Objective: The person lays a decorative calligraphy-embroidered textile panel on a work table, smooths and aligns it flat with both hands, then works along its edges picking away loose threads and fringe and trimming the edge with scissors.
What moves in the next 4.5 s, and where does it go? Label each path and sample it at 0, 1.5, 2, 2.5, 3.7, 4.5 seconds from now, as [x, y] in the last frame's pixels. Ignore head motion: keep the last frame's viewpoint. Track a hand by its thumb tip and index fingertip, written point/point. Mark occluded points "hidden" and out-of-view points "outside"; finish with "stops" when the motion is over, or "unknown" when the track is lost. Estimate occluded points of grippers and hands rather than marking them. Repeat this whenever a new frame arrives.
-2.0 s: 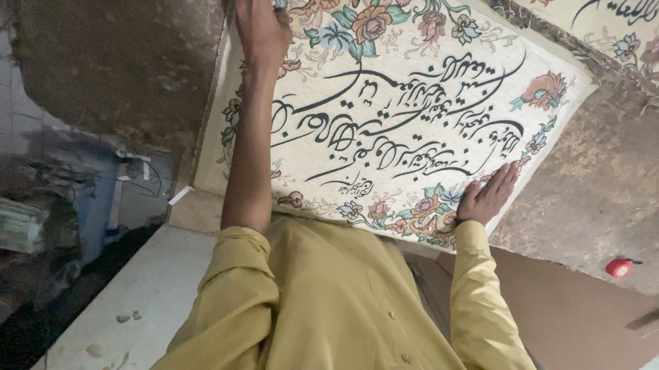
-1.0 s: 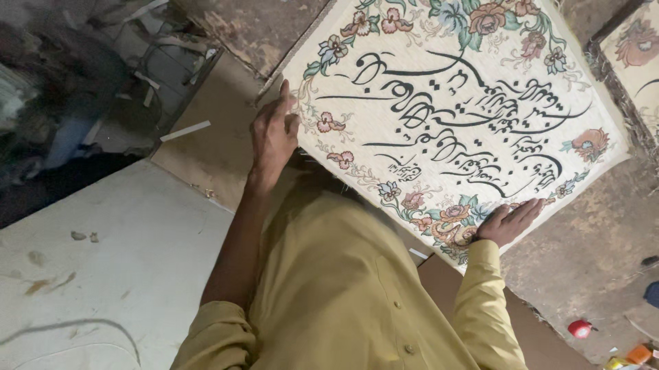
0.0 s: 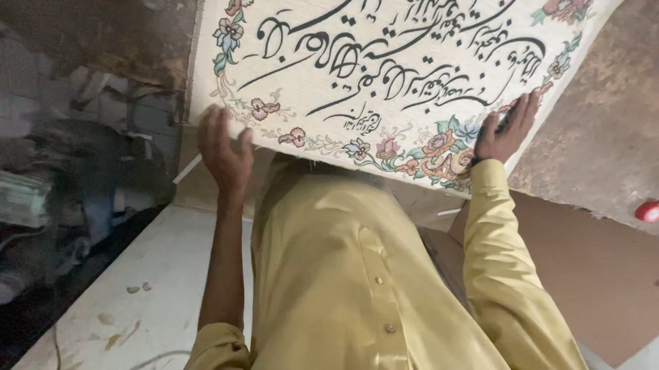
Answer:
cream calligraphy textile panel with floral border: [386, 51] [374, 85] [365, 96] [372, 110] [353, 90] [375, 108]
left hand: [248, 126]/[223, 105] [229, 108]/[227, 91] [220, 99]/[217, 90] [288, 128]/[281, 114] [296, 134]/[279, 110] [241, 115]/[241, 95]
right hand: [494, 111]/[525, 92] [466, 184]/[472, 177] [466, 181]/[474, 172] [421, 166]/[432, 160] [473, 185]/[474, 173] [490, 185]/[483, 167]

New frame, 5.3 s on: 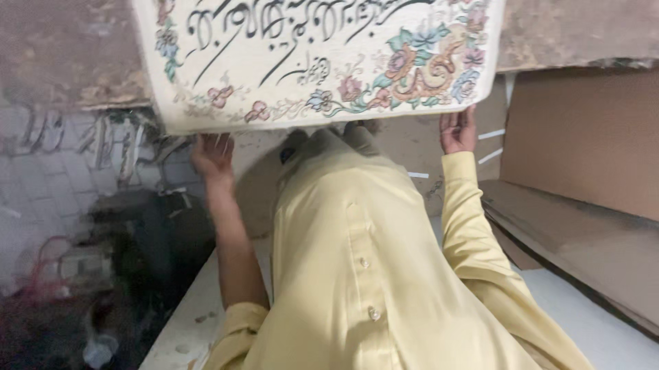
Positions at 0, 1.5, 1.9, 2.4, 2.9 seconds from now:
cream calligraphy textile panel with floral border: [314, 41] outside outside outside outside
left hand: [193, 123]/[204, 115] [473, 6]/outside outside outside outside
right hand: [479, 88]/[473, 80] [423, 64]/[439, 31] [424, 63]/[442, 32] [427, 10]/outside [426, 8]/outside

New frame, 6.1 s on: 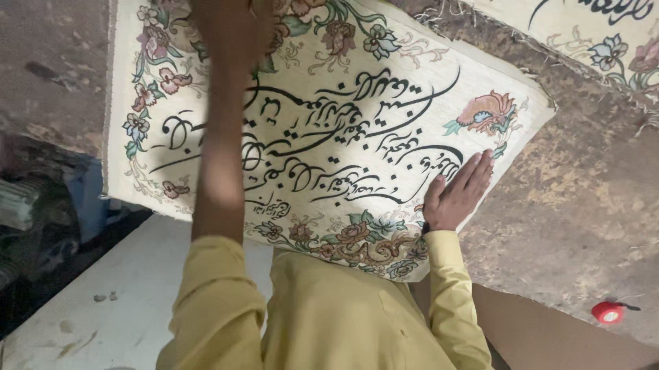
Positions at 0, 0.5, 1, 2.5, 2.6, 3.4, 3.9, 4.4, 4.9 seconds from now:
cream calligraphy textile panel with floral border: [314, 128] [317, 125] [315, 136] [321, 129] [332, 131] [359, 186] [352, 179] [355, 182] [359, 183]
small metal scissors: [44, 72] [44, 72] hidden [57, 58] [211, 119] [428, 273] [429, 267] stops
right hand: [442, 174]/[478, 152] [444, 174]/[480, 153] [438, 209]/[478, 196] [404, 248]/[426, 244] [402, 246]/[424, 245] [404, 253]/[415, 236] stops

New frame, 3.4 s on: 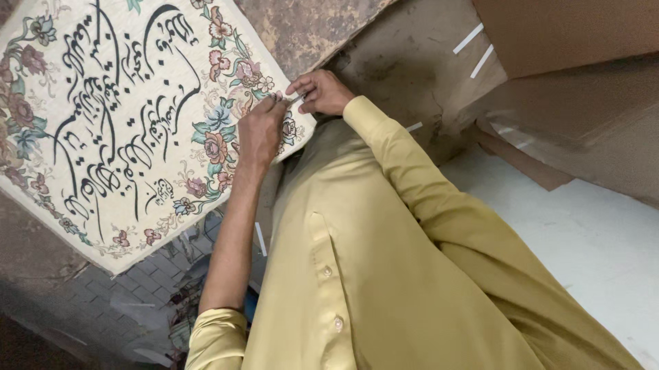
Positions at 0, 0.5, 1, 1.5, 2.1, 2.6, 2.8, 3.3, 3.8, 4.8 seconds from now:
cream calligraphy textile panel with floral border: [124, 118] [121, 120] [123, 119] [125, 116] [127, 116] [126, 121] [127, 121] [127, 119] [135, 131] [167, 157]
small metal scissors: [285, 101] [295, 96] [299, 94] [297, 96] [290, 98] [281, 102] [283, 104] [281, 104] [279, 117] [281, 121]
left hand: [281, 111]/[286, 102] [291, 108]/[293, 104] [295, 106]/[294, 104] [290, 106]/[288, 107] [280, 109]/[281, 109] [280, 113]/[282, 108] [278, 112]/[279, 111] [276, 112]/[277, 110] [286, 132]/[284, 123] [290, 135]/[284, 126]
right hand: [298, 112]/[286, 92] [297, 107]/[286, 90] [295, 108]/[282, 90] [297, 108]/[284, 90] [295, 110]/[285, 93] [283, 113]/[285, 93] [285, 115]/[285, 94] [288, 116]/[286, 93] [292, 115]/[290, 83] [293, 118]/[292, 113]

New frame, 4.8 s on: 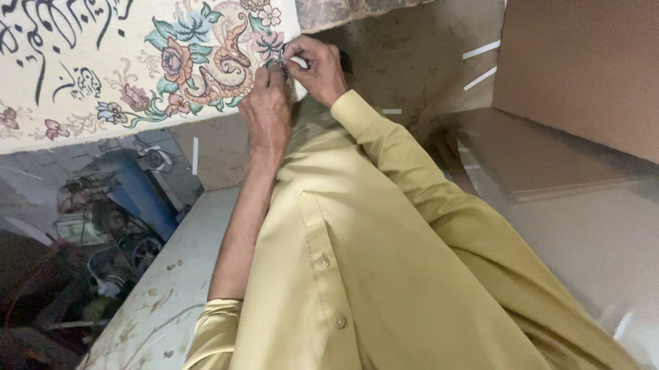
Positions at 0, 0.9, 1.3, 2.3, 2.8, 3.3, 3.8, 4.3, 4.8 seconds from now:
cream calligraphy textile panel with floral border: [103, 41] [110, 65] [114, 65] [113, 61] [112, 64] [83, 47] [85, 58] [94, 64] [103, 74]
small metal scissors: [276, 64] [269, 68] [272, 71] [276, 79] [279, 92] [202, 110] [178, 44] [216, 76] [252, 83]
left hand: [279, 82]/[276, 68] [271, 85]/[272, 78] [275, 87]/[278, 83] [280, 90]/[283, 81] [274, 122]/[277, 106] [201, 130]/[195, 117] [160, 58]/[165, 58] [198, 84]/[203, 84] [241, 100]/[242, 87]
right hand: [289, 61]/[290, 54] [280, 64]/[284, 56] [284, 63]/[289, 53] [285, 62]/[289, 52] [288, 65]/[290, 51] [259, 72]/[272, 49] [261, 109]/[248, 41] [278, 83]/[282, 52] [260, 81]/[261, 82]

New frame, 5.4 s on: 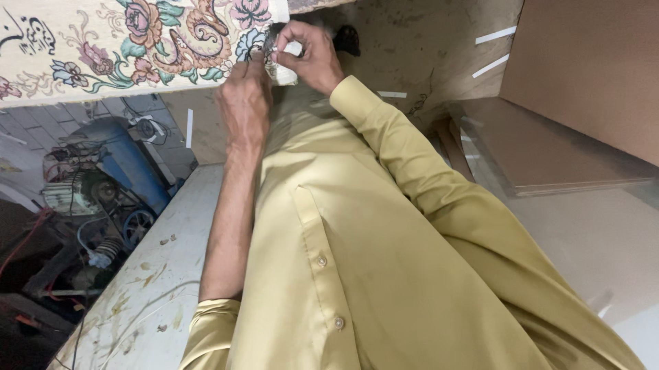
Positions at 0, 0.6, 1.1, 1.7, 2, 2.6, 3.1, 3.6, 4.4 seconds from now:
cream calligraphy textile panel with floral border: [95, 31] [98, 30] [97, 35] [94, 35] [92, 33] [90, 37] [88, 22] outside outside
small metal scissors: [262, 51] [259, 53] [268, 52] [273, 56] [275, 58] [278, 62] [268, 87] [143, 18] [242, 51]
left hand: [257, 70]/[257, 52] [253, 71]/[260, 52] [264, 67]/[268, 64] [268, 80]/[274, 69] [271, 85]/[275, 69] [271, 100]/[277, 78] [262, 110]/[261, 92] [130, 37]/[130, 23] [217, 45]/[220, 43]
right hand: [272, 54]/[281, 48] [287, 53]/[257, 28] [289, 48]/[255, 25] [287, 49]/[256, 27] [294, 50]/[256, 24] [298, 46]/[261, 23] [299, 51]/[278, 20] [275, 58]/[280, 33] [287, 42]/[293, 36]

